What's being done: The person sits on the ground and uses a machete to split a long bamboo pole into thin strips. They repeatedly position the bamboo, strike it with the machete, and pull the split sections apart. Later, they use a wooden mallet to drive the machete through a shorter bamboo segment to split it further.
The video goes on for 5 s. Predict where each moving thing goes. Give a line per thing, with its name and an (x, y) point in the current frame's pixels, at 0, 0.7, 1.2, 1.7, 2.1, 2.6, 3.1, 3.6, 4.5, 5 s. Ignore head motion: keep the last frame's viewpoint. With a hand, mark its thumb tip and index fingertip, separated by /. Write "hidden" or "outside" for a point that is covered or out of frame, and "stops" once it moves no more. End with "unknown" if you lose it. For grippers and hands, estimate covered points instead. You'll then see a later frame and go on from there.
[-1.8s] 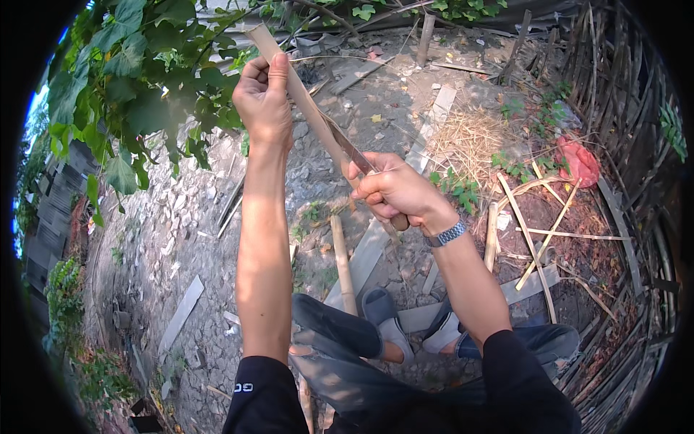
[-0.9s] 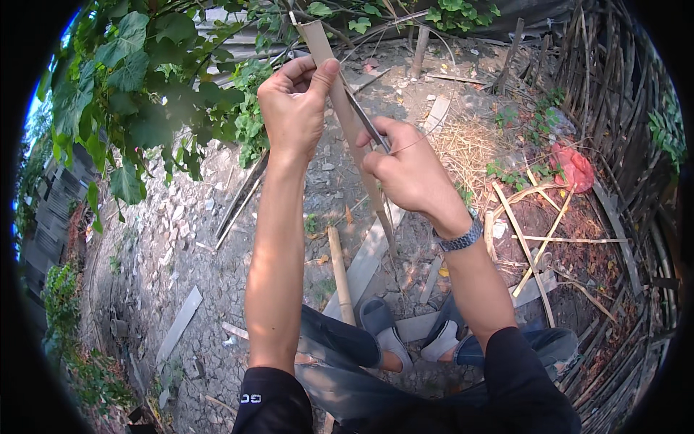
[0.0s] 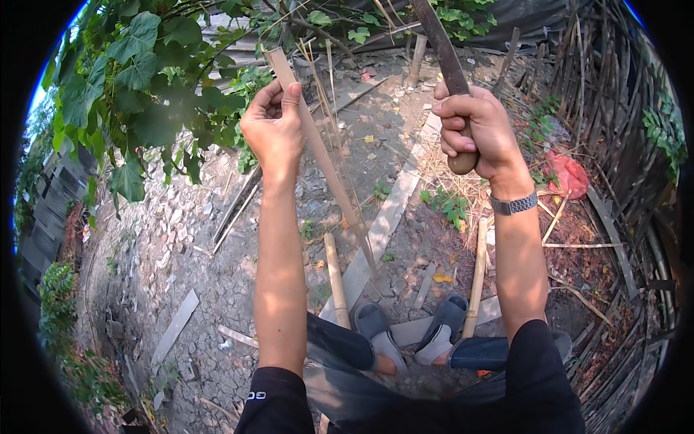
machete with wooden handle: (448, 63) (391, 230) (380, 229) (384, 228) (381, 285) (377, 268) (394, 292) (397, 244) (385, 262) (361, 241)
narrow bamboo strip: (323, 161) (328, 166) (335, 161) (343, 156) (339, 172) (318, 179) (335, 187) (327, 187) (310, 187) (318, 180)
left hand: (297, 83)/(290, 82) (293, 77)/(295, 78) (311, 76)/(311, 74) (322, 76)/(322, 75) (317, 77)/(316, 78) (268, 83)/(268, 86) (274, 76)/(272, 79) (269, 76)/(284, 80) (239, 82)/(252, 88) (254, 76)/(264, 79)
right hand: (440, 105)/(440, 100) (410, 273)/(408, 288) (403, 267)/(402, 282) (403, 265)/(406, 280) (390, 297)/(400, 316) (383, 272)/(377, 291) (392, 296)/(398, 310) (404, 271)/(400, 288) (393, 286)/(390, 303) (371, 258)/(373, 274)

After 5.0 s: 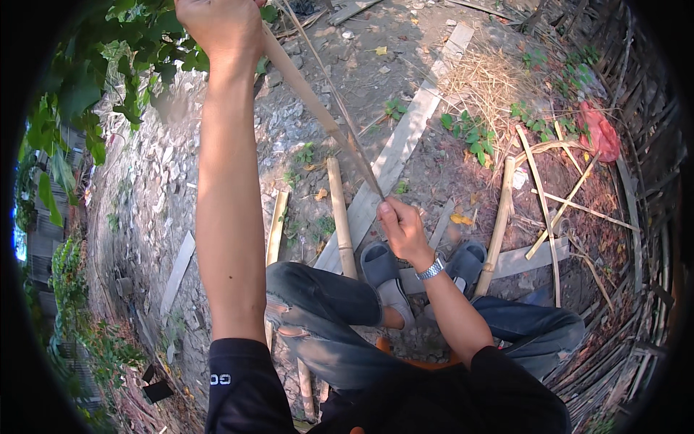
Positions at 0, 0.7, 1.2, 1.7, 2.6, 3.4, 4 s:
machete with wooden handle: (371, 179) (387, 214) (383, 196) (398, 212) (380, 185) (386, 198) (383, 203)
narrow bamboo strip: (309, 100) (319, 93) (282, 91) (295, 93) (305, 82) (283, 91) (282, 102)
left hand: outside outside outside outside outside outside (170, 0)/(179, 0)
right hand: (384, 204)/(385, 221) (386, 222)/(389, 234) (391, 209)/(387, 230) (398, 219)/(404, 236) (384, 182)/(384, 199) (392, 207)/(386, 224) (391, 207)/(398, 226)

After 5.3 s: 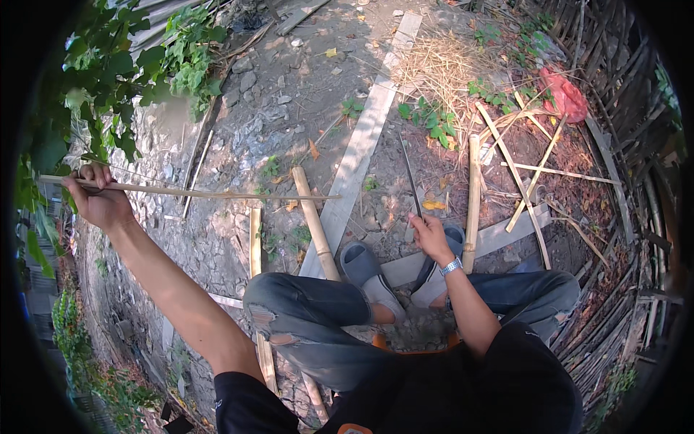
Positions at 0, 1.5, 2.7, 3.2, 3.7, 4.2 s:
machete with wooden handle: (413, 184) (490, 249) (463, 256) (516, 282) (647, 315) (637, 309)
narrow bamboo strip: (206, 194) (276, 368) (576, 156) (575, 211) stops
wide split bamboo slab: (256, 266) (256, 266) (256, 266) (256, 266) (256, 266) (253, 325)
left hand: (65, 184)/(78, 172) (153, 395)/(187, 387) (570, 184)/(560, 156) (307, 323)/(307, 303) (280, 349)/(273, 358) (270, 361)/(279, 355)
right hand: (410, 214)/(412, 227) (448, 283)/(456, 289) (444, 315)/(443, 314) (495, 306)/(489, 310) (629, 313)/(619, 321) (623, 301)/(615, 308)

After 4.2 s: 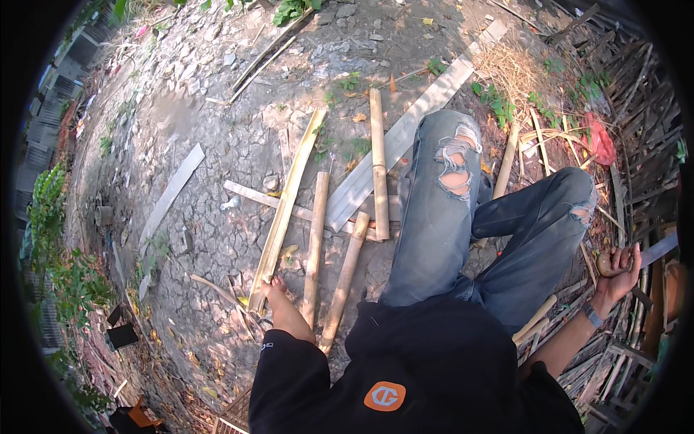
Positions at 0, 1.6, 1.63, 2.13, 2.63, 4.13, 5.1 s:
machete with wooden handle: (648, 255) (641, 133) (644, 127) (622, 70) (617, 68) hidden (591, 42)
wide split bamboo slab: (286, 206) (538, 53) (538, 56) (535, 57) (550, 74) (489, 42) (490, 43)
left hand: (257, 279)/(268, 277) (609, 66)/(589, 49) (606, 68)/(587, 52) (592, 63)/(574, 59) unknown
right hand: (638, 247)/(632, 253) (596, 135)/(604, 156) (597, 126)/(606, 148) (581, 88)/(590, 106) (585, 95)/(595, 110) (632, 106)/(640, 67) (601, 82)/(584, 89)

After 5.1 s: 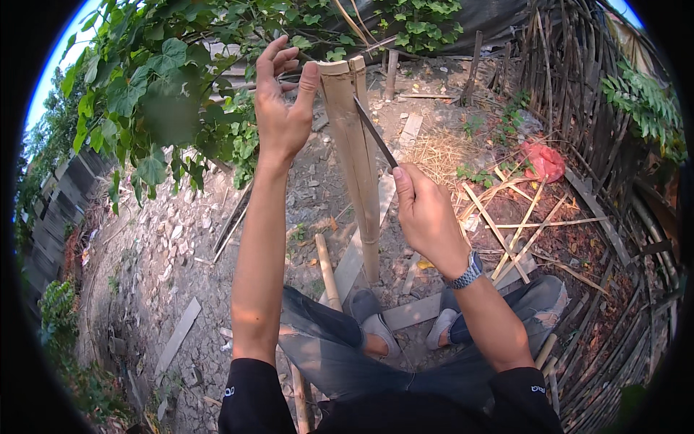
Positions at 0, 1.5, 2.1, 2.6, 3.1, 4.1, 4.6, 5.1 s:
machete with wooden handle: (380, 141) (304, 128) (368, 137) (388, 146) (364, 154) (337, 158) (344, 187) (325, 206)
wide split bamboo slab: (360, 174) (317, 178) (349, 168) (360, 152) (350, 156) (312, 146) (316, 151) (296, 169)
narrow bamboo slat with node end: hidden hidden hidden (377, 101) (360, 127) (340, 117) (330, 145) (308, 165)
left hand: (322, 65)/(285, 39) (258, 63)/(251, 58) (327, 51)/(327, 48) (346, 59)/(353, 51) (333, 62)/(340, 50) (288, 79)/(295, 68) (280, 78)/(283, 67) (238, 72)/(245, 96)
right hand: (397, 172)/(401, 184) (321, 153)/(330, 178) (384, 154)/(396, 196) (416, 169)/(411, 212) (374, 177)/(385, 209) (361, 178)/(355, 215) (360, 215)/(372, 241) (339, 229)/(332, 258)

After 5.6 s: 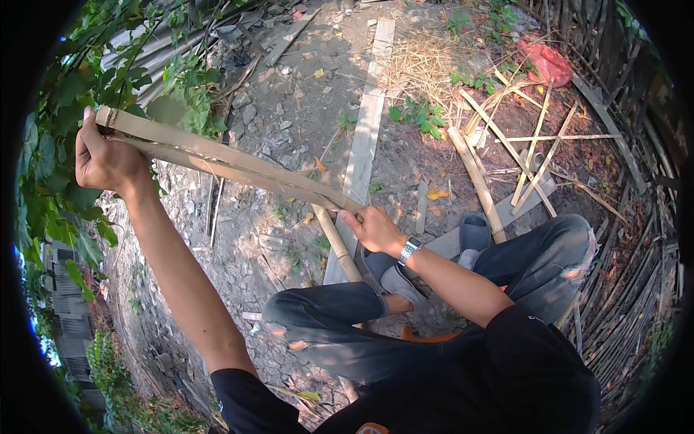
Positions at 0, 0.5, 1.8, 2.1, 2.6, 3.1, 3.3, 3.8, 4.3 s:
machete with wooden handle: (331, 206) (315, 195) (328, 199) (322, 201) (351, 213) (344, 215) (395, 240) (399, 233) (398, 206)
wide split bamboo slab: (239, 174) (236, 172) (234, 178) (236, 183) (249, 191) (257, 202) (253, 206) (253, 207) (244, 220)
narrow bamboo slat with node end: (239, 159) (241, 145) (244, 154) (229, 184) (254, 170) (273, 171) (266, 174) (320, 170) (320, 170)
left hand: (87, 110)/(106, 111) (92, 111)/(104, 115) (81, 138)/(102, 130) (78, 135)/(90, 127) (99, 122)/(104, 123) (88, 149)/(101, 149) (84, 156)/(96, 157) (79, 172)/(92, 173) (68, 195)/(77, 193)
right hand: (336, 212)/(357, 233) (340, 204)/(341, 236) (349, 220)/(352, 250) (343, 218)/(362, 234) (369, 227)/(376, 251) (356, 231)/(372, 246) (401, 246)/(417, 261) (401, 238)/(418, 249) (400, 196)/(414, 195)

